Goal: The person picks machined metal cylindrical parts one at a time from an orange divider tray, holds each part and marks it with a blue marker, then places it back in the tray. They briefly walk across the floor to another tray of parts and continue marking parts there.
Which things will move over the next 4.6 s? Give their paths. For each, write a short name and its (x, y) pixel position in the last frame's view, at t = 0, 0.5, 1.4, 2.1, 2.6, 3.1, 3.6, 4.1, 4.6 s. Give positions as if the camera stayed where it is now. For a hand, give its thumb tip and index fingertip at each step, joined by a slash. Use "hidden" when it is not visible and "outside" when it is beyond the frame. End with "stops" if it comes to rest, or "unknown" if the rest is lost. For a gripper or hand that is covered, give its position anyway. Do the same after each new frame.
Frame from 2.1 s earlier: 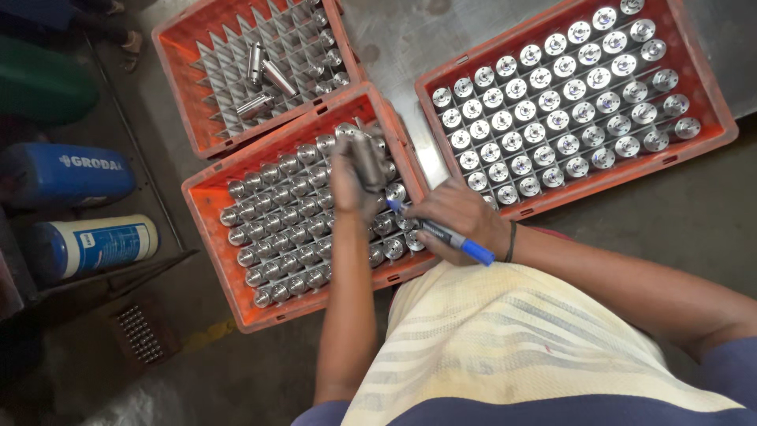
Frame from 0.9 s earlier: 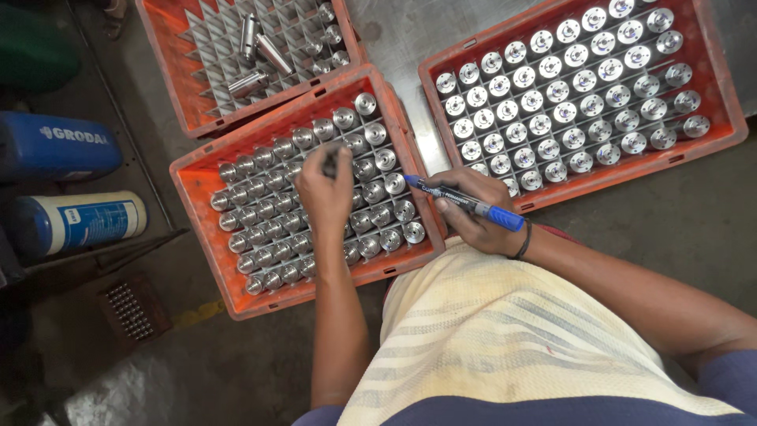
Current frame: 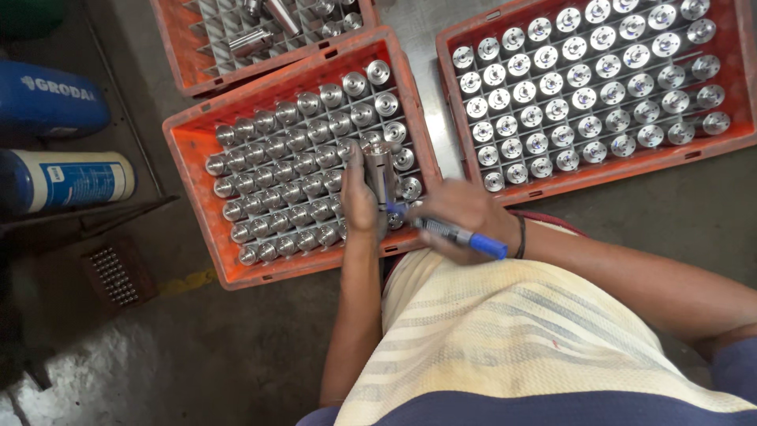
blue permanent marker: (450, 232) (465, 230) (459, 227) (474, 221) (479, 206) (444, 243) (464, 236) (485, 207) (460, 234)
machined metal cylinder: (381, 174) (384, 197) hidden hidden hidden hidden hidden hidden hidden
machined metal cylinder: hidden hidden hidden hidden (373, 212) (376, 180) (380, 206) hidden hidden
machined metal cylinder: (393, 215) (393, 215) (393, 215) (393, 215) (393, 215) hidden hidden hidden (390, 176)
left hand: (352, 146)/(390, 147) (369, 172)/(381, 159) (366, 155)/(377, 140) (394, 174)/(388, 174) (396, 231)/(377, 216) (350, 163)/(375, 153) (377, 179)/(387, 170) (431, 230)/(406, 218) (364, 159)/(394, 159)
right hand: (422, 229)/(414, 214) (437, 231)/(428, 217) (435, 228)/(427, 210) (445, 218)/(437, 206) (450, 202)/(444, 184) (418, 243)/(407, 228) (435, 237)/(427, 225) (456, 204)/(449, 186) (431, 229)/(422, 220)

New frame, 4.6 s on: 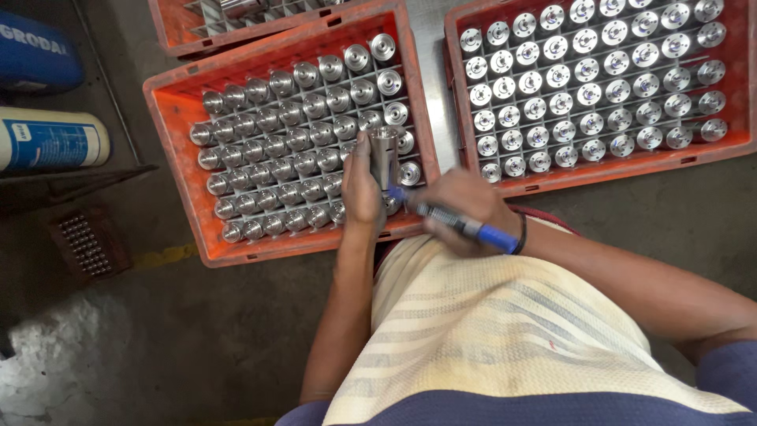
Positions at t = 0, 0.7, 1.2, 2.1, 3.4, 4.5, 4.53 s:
blue permanent marker: (453, 220) (501, 188) (519, 95) (543, 36) (125, 222) (108, 216) (108, 217)
orange divider tray of metal parts: (292, 136) (292, 136) (292, 136) (359, 158) (91, 300) (97, 264) (95, 264)
machined metal cylinder: (384, 157) (394, 197) hidden hidden hidden hidden hidden
left hand: (359, 137)/(389, 140) (389, 190)/(405, 188) (292, 175)/(284, 167) (356, 170)/(343, 162) (109, 334)/(127, 329) (93, 286)/(104, 288) (91, 287)/(101, 288)
right hand: (424, 213)/(415, 204) (477, 183)/(468, 167) (495, 89)/(492, 79) (484, 45)/(503, 29) (118, 238)/(132, 226) (107, 215)/(107, 213) (104, 213)/(105, 212)

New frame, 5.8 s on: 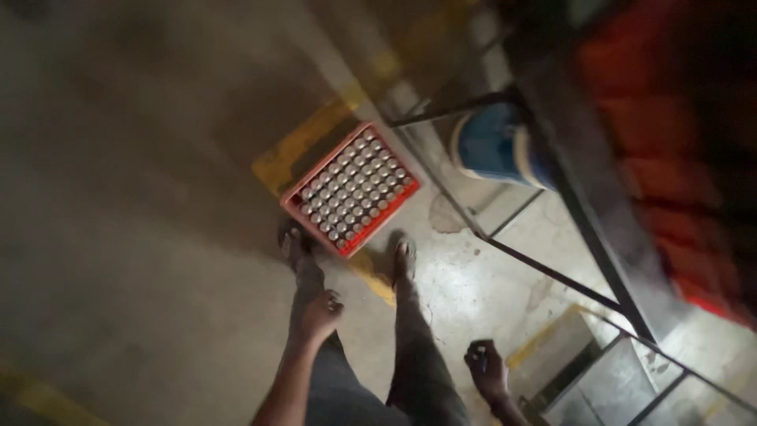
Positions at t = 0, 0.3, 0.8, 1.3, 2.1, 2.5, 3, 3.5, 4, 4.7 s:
blue permanent marker: (483, 361) outside outside outside outside outside outside outside (566, 350) (436, 208)
faded orange divider tray of metal parts: outside outside outside outside outside outside outside outside (469, 372) (375, 237)
left hand: (353, 284)/(349, 275) (328, 273)/(325, 276) outside/(535, 424) outside outside outside outside outside (405, 385)/(386, 366) (336, 238)/(322, 245)
right hand: (456, 341)/(466, 330) outside outside outside outside outside outside outside (549, 328)/(544, 319) (420, 174)/(416, 185)

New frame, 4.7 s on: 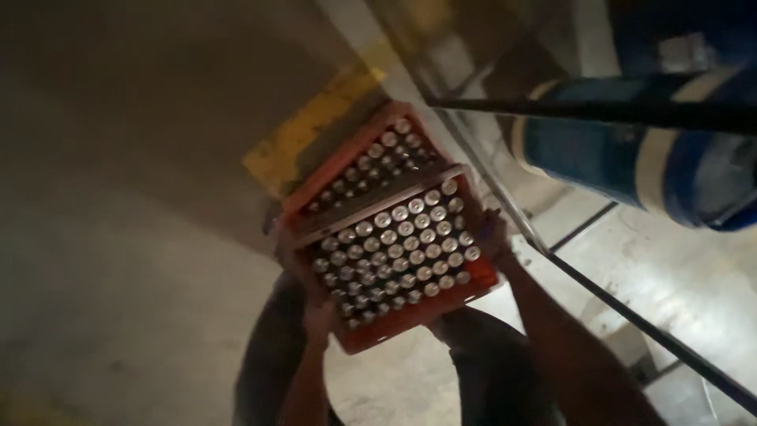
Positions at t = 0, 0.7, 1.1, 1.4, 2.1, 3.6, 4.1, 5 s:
blue permanent marker: (488, 230) outside outside outside outside outside outside outside
faded orange divider tray of metal parts: (396, 258) (400, 207) (400, 207) (400, 207) hidden hidden hidden hidden
left hand: (343, 266)/(324, 269) (247, 367)/(262, 330) outside outside outside outside outside outside
right hand: (468, 177)/(459, 192) outside outside outside outside outside outside outside

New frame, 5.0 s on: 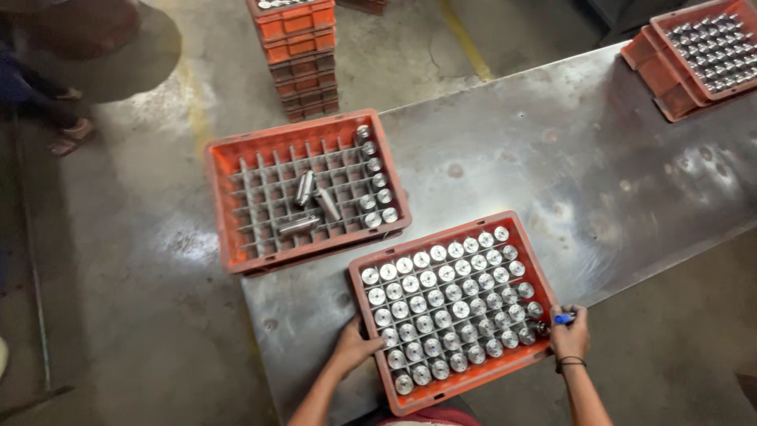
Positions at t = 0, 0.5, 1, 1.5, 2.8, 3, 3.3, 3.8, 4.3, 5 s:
blue permanent marker: (565, 317) (499, 342) (497, 341) (484, 338) outside outside outside (421, 420) outside outside
orange divider tray of blue-marked metal parts: (453, 311) (382, 337) (374, 338) (369, 341) (376, 354) stops
machined metal cylinder: hidden hidden hidden hidden (339, 382) (339, 399) (332, 405) hidden hidden hidden
machined metal cylinder: hidden hidden hidden hidden hidden hidden hidden hidden (333, 387) (307, 394)
left hand: (392, 334)/(384, 300) (319, 365)/(308, 332) (314, 370)/(279, 361) (285, 386)/(267, 383) (318, 375)/(322, 356) (326, 380)/(325, 363) (318, 391)/(323, 377) (322, 395)/(299, 384) (313, 377)/(324, 359) (313, 397)/(296, 382)
right hand: (550, 289)/(569, 293) (482, 322)/(497, 320) (485, 313)/(496, 324) (468, 320)/(475, 320) outside outside outside (396, 420)/(392, 403) outside outside/(382, 413)

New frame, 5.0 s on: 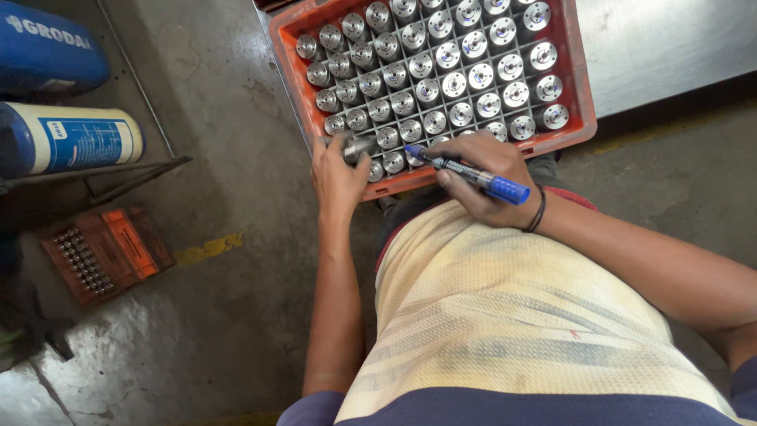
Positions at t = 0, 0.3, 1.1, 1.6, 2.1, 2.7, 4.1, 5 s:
blue permanent marker: (468, 173) (471, 167) (455, 180) (450, 200) (471, 165) (453, 174) (428, 194) (447, 170)
left hand: (365, 150)/(346, 133) (371, 149)/(351, 136) (364, 112)/(383, 99) (372, 123)/(384, 116) (390, 126)/(365, 108) (374, 94)/(400, 90) (330, 106)/(350, 100) (359, 134)/(328, 112)
right hand: (443, 174)/(433, 153) (449, 169)/(438, 145) (431, 191)/(418, 167) (431, 194)/(420, 174) (449, 166)/(438, 142) (428, 180)/(417, 157) (412, 193)/(399, 170) (425, 172)/(416, 151)

